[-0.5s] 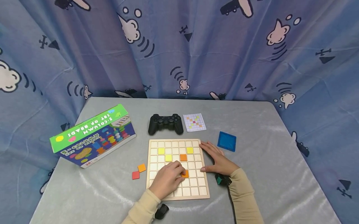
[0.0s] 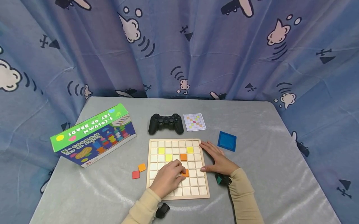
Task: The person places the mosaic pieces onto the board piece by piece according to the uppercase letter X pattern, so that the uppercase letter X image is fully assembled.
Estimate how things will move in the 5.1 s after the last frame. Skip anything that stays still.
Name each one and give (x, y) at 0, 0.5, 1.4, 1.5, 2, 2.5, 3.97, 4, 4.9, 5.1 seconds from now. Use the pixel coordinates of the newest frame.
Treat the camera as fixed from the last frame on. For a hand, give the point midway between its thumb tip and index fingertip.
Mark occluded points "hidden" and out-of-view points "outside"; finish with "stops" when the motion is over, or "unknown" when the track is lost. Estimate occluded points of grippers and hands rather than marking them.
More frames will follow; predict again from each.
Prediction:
red square mosaic tile: (136, 175) (136, 175) (136, 175) (136, 174) (138, 173) (160, 181) stops
left hand: (192, 175) (186, 174) (142, 173) (143, 174) (146, 174) (167, 181) (167, 184) (167, 184) (157, 172) (151, 167)

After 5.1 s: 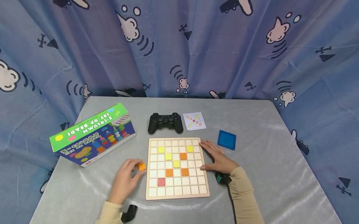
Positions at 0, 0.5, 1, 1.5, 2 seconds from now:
orange square mosaic tile: (141, 167) (141, 167) (158, 167) (189, 178) (193, 180)
left hand: (151, 166) (150, 167) (165, 169) (196, 179) (200, 182)

